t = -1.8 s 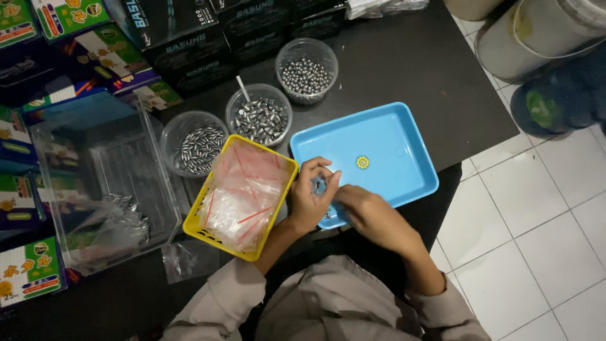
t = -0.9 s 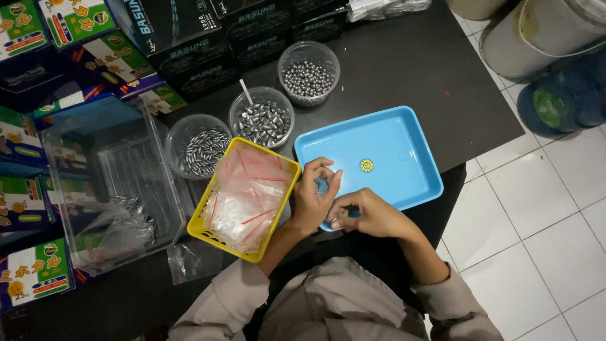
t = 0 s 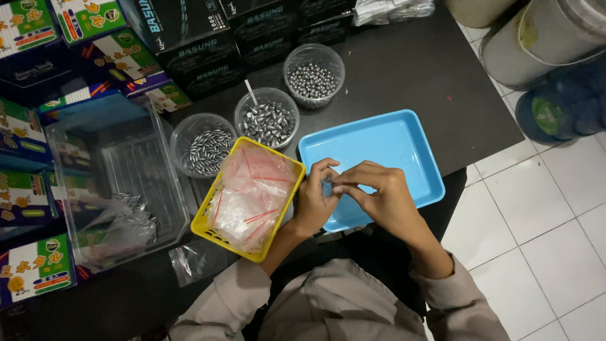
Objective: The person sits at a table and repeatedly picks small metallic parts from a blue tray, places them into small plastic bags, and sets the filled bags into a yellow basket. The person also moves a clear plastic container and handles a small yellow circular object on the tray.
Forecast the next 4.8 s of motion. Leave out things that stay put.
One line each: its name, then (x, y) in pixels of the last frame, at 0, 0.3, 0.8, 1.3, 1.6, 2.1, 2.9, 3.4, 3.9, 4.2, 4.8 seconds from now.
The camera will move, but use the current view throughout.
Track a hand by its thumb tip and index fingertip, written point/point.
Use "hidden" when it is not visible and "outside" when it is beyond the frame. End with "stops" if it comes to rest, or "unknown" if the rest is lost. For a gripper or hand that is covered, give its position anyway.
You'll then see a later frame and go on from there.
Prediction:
small clear zip bag: (328, 187) (327, 187) (328, 187) (327, 188) (327, 188) (327, 189) (323, 186) (317, 188) (318, 189) (315, 189) (322, 191)
right hand: (338, 186)/(332, 185) (334, 184)/(330, 183) (336, 185)/(332, 185) (332, 188)/(329, 186) (333, 187)/(329, 183) (329, 184)/(327, 179) (341, 217)/(331, 192) (329, 202)/(329, 197) (327, 204)/(322, 197) (322, 195)/(321, 187) (351, 198)/(343, 181)

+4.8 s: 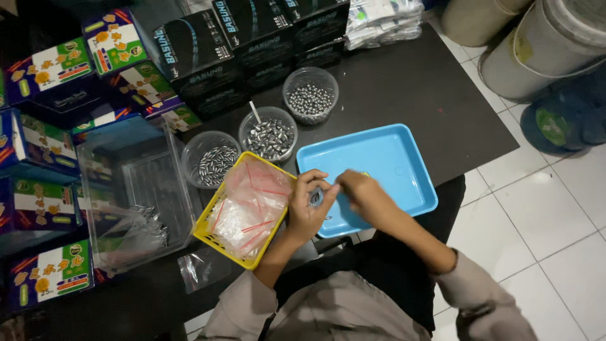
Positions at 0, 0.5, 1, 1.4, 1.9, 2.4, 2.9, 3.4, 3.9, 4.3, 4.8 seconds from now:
small clear zip bag: (316, 196) (320, 199) (319, 202) (321, 201) (339, 206) (354, 193) (343, 182) (349, 217) (348, 244) (363, 258) (365, 255)
left hand: (336, 187)/(324, 176) (334, 196)/(329, 176) (330, 198)/(329, 177) (335, 197)/(332, 176) (351, 206)/(342, 155) (361, 208)/(361, 181) (356, 205)/(352, 188) (352, 228)/(354, 214) (350, 244)/(354, 247) (361, 262)/(373, 254) (358, 255)/(362, 257)
right hand: (347, 206)/(339, 188) (334, 195)/(336, 203) (328, 200)/(325, 206) (326, 203)/(326, 205) (352, 202)/(347, 200) (371, 184)/(372, 187) (359, 200)/(355, 173) (358, 239)/(359, 203) (364, 263)/(367, 225) (375, 246)/(370, 232) (373, 256)/(375, 243)

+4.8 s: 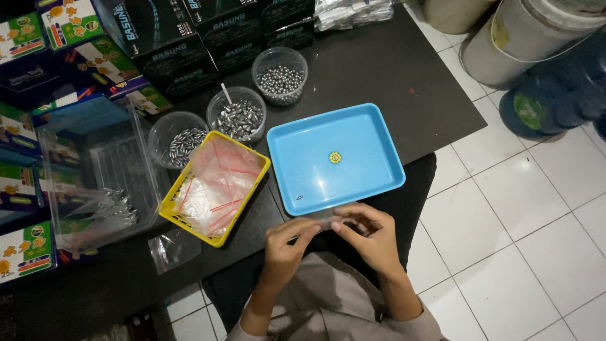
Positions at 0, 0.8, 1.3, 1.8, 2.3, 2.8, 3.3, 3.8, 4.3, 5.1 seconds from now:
small clear zip bag: (325, 224) (328, 229) (325, 225) (318, 224) (281, 232) (166, 191) (145, 192) (136, 207) (127, 200) (108, 203)
left hand: (318, 225)/(322, 226) (320, 230)/(327, 226) (319, 223)/(323, 226) (299, 227)/(309, 221) (238, 237)/(249, 237) (40, 188)/(56, 178) (85, 205)/(92, 208) (98, 215)/(74, 198) (104, 198)/(90, 182) (242, 230)/(233, 212)
right hand: (333, 225)/(335, 213) (330, 224)/(330, 226) (326, 223)/(328, 224) (317, 217)/(316, 225) (252, 225)/(253, 232) (111, 188)/(119, 186) (83, 180)/(77, 174) (95, 199)/(80, 193) (152, 178)/(137, 173) (344, 195)/(340, 191)

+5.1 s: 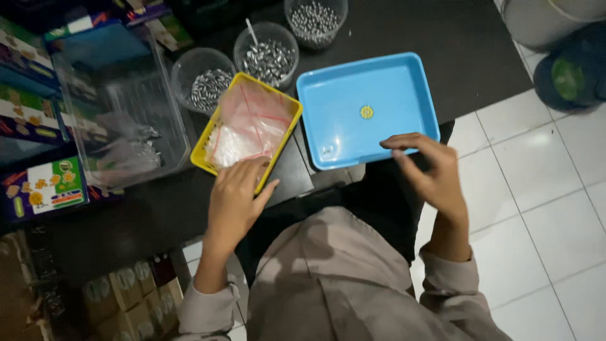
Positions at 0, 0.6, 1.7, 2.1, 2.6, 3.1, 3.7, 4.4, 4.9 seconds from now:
yellow basket of zip bags: (248, 131) (253, 145) (246, 132) (253, 134) (253, 133) (244, 143) (217, 118) stops
clear cup of oval metal sinkers: (205, 82) (205, 82) (209, 83) (204, 80) (175, 27) (263, 59) (298, 100) (287, 117) (297, 154)
left hand: (277, 181)/(269, 163) (253, 194)/(265, 177) (247, 181)/(226, 168) (246, 172)/(248, 168) (249, 170)/(254, 167) (265, 176)/(260, 182) (256, 109)/(262, 100) (290, 157)/(292, 152) (303, 183)/(304, 182)
right hand: (391, 152)/(387, 147) (372, 153)/(368, 152) (223, 55)/(208, 48) (224, 59)/(207, 51) (212, 1)/outside (287, 19)/(287, 23) (324, 69)/(312, 61) (301, 92)/(294, 92) (331, 140)/(324, 124)

